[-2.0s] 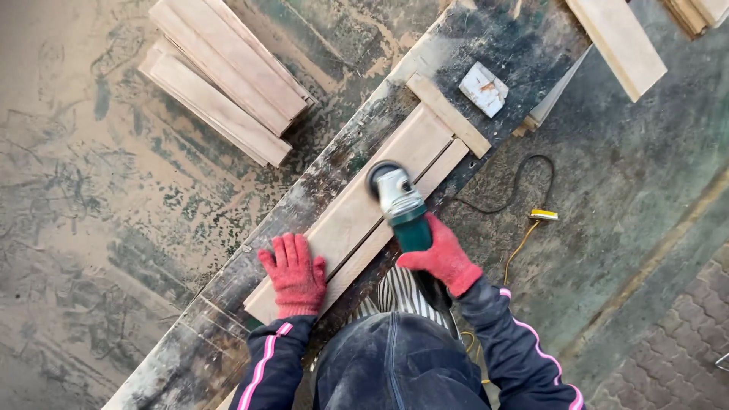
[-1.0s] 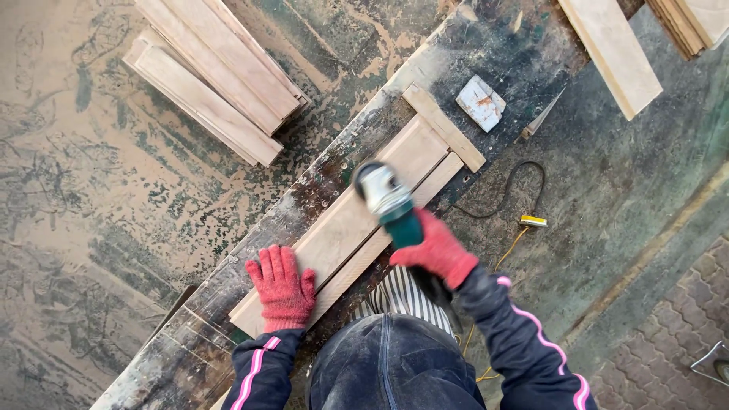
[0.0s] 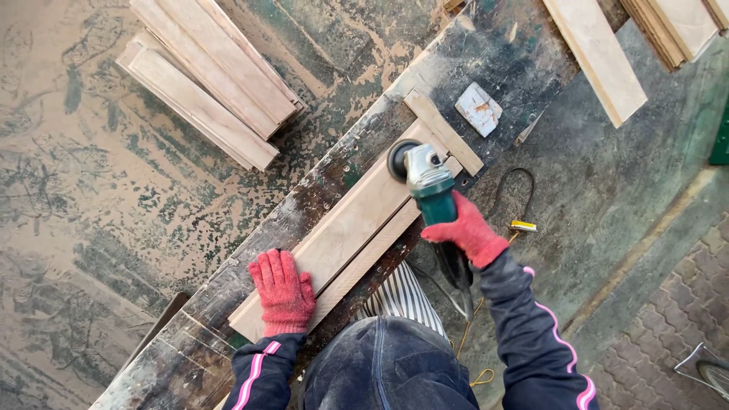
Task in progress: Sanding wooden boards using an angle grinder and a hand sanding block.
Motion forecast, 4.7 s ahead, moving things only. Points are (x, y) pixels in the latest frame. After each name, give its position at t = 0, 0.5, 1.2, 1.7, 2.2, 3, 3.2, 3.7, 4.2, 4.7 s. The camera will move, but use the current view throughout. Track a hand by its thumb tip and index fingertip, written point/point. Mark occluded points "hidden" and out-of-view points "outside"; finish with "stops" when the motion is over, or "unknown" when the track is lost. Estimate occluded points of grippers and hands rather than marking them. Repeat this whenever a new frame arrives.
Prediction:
green angle grinder: (435, 200) (412, 232) (476, 188) (441, 187) (421, 196) (364, 283) (391, 237) (365, 275) (451, 177) (403, 255)
light grooved wooden board: (339, 230) (340, 227) (340, 228) (343, 225) (343, 226) (351, 219) (344, 228) (350, 222) (341, 236) (340, 233)
right hand: (418, 234)/(431, 195) (395, 271)/(406, 228) (452, 218)/(467, 188) (411, 221)/(429, 181) (402, 233)/(416, 190) (358, 327)/(359, 266) (376, 284)/(384, 232) (362, 318)/(362, 260) (429, 214)/(442, 176) (391, 296)/(398, 245)

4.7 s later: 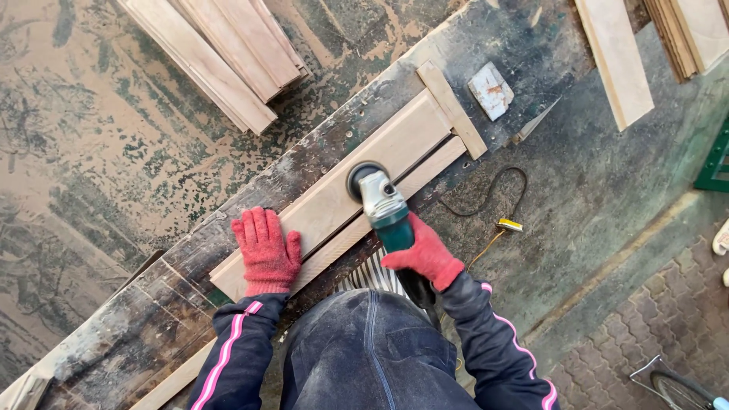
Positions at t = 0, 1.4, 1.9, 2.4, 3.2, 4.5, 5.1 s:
green angle grinder: (393, 228) (401, 203) (444, 144) (386, 200) (397, 207) (373, 210) (344, 266)
left hand: (298, 232)/(272, 210) (296, 232)/(271, 210) (297, 231)/(273, 210) (291, 232)/(272, 211) (290, 234)/(272, 213) (286, 237)/(269, 215) (278, 243)/(265, 218)
right hand: (376, 265)/(389, 218) (386, 240)/(397, 195) (420, 180)/(432, 141) (375, 241)/(381, 193) (378, 245)/(389, 199) (357, 251)/(369, 210) (339, 309)/(343, 257)

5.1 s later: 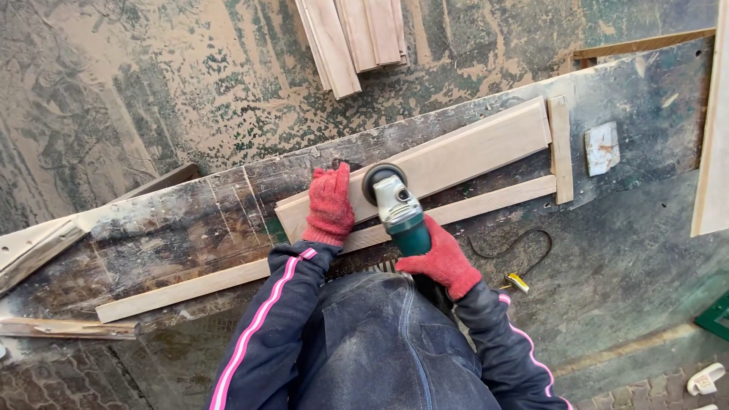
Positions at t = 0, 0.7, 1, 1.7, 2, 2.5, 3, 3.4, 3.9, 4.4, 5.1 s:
green angle grinder: (410, 232) (423, 243) (439, 228) (446, 217) (557, 171) (612, 265) (634, 301) (623, 301) (617, 303) (583, 267) (495, 194)
light grooved wooden board: (418, 169) (417, 165) (420, 157) (399, 174) (406, 179) (413, 169) (432, 26) (381, 172) (415, 162) (426, 163) (424, 162)
left hand: (344, 191)/(348, 161) (341, 191)/(348, 161) (341, 191)/(348, 160) (345, 192)/(357, 166) (350, 192)/(362, 168) (435, 182)/(415, 139) (440, 66)/(417, 59) (405, 186)/(385, 170) (397, 194)/(374, 137) (378, 192)/(359, 145) (353, 169)/(340, 139)
right hand: (393, 269)/(408, 225) (401, 279)/(418, 235) (415, 260)/(432, 219) (431, 250)/(442, 203) (527, 195)/(545, 167) (588, 275)/(589, 256) (613, 319)/(625, 278) (602, 319)/(616, 276) (599, 323)/(609, 278) (558, 284)/(562, 262) (460, 217)/(483, 195)

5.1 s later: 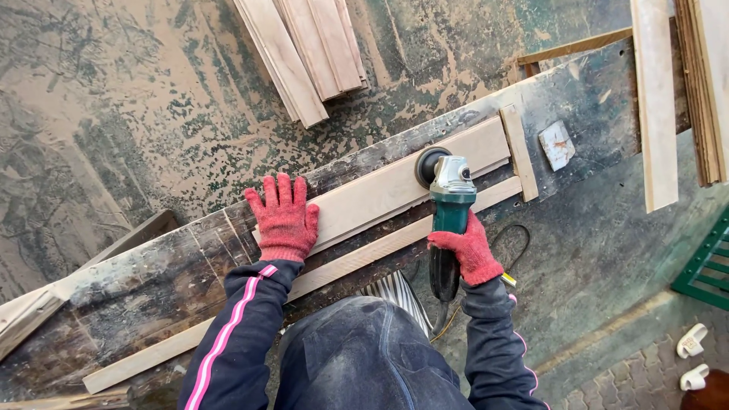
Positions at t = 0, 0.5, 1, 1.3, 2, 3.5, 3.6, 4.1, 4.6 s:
green angle grinder: (451, 214) (392, 239) (513, 180) (430, 217) (452, 202) (567, 237) (578, 261) (521, 338) (557, 365)
light grooved wooden board: (383, 191) (386, 185) (382, 196) (380, 183) (382, 192) (367, 188) (359, 189) (346, 170) (346, 170)
left hand: (315, 207)/(299, 180) (312, 208)/(297, 181) (312, 210)/(298, 184) (299, 206)/(285, 180) (308, 211)/(307, 192) (310, 212)/(309, 192) (306, 213)/(307, 193) (539, 333)/(521, 329) (541, 331)/(541, 333)
right hand: (422, 241)/(442, 216) (372, 273)/(387, 234) (485, 202)/(502, 182) (404, 250)/(422, 214) (428, 229)/(444, 198) (557, 251)/(547, 226) (580, 277)/(556, 240) (508, 363)/(515, 319) outside/(546, 380)

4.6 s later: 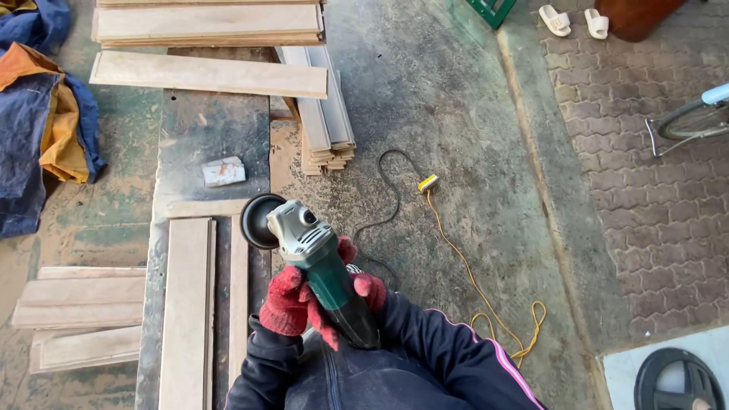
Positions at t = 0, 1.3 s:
green angle grinder: (325, 273) (208, 107)
left hand: (295, 273)/(307, 267) (180, 264)/(154, 272)
right hand: (373, 259)/(321, 297) (218, 135)/(221, 109)

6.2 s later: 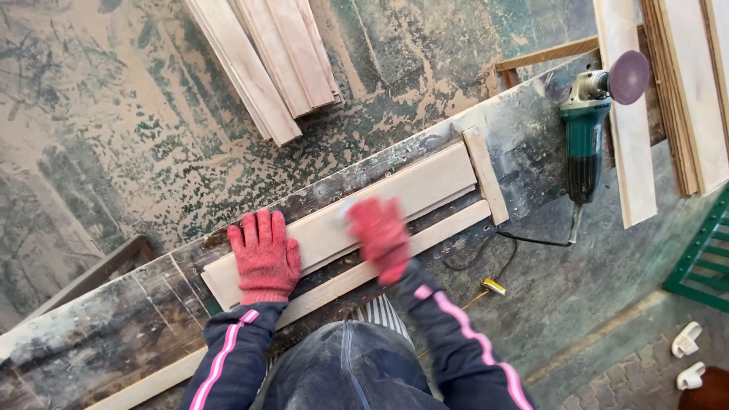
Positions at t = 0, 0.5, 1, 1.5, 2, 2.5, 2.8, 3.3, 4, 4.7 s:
white sanding block: (353, 214) (386, 210) (444, 186) (433, 190) (367, 229) (399, 213) (399, 211) (399, 191) (354, 230) (426, 186)
left hand: (292, 234)/(278, 207) (291, 235)/(276, 208) (293, 233)/(278, 206) (294, 233)/(279, 206) (297, 235)/(281, 207) (295, 235)/(279, 206) (297, 236)/(281, 209) (297, 238)/(280, 210) (293, 239)/(277, 212) (287, 248)/(270, 220)
right hand: (389, 201)/(376, 191) (404, 220)/(395, 207) (434, 197)/(444, 182) (420, 206)/(428, 191) (386, 227)/(390, 219) (400, 216)/(409, 205) (408, 207)/(419, 194) (397, 195)/(404, 181) (368, 223)/(374, 208) (422, 194)/(429, 180)

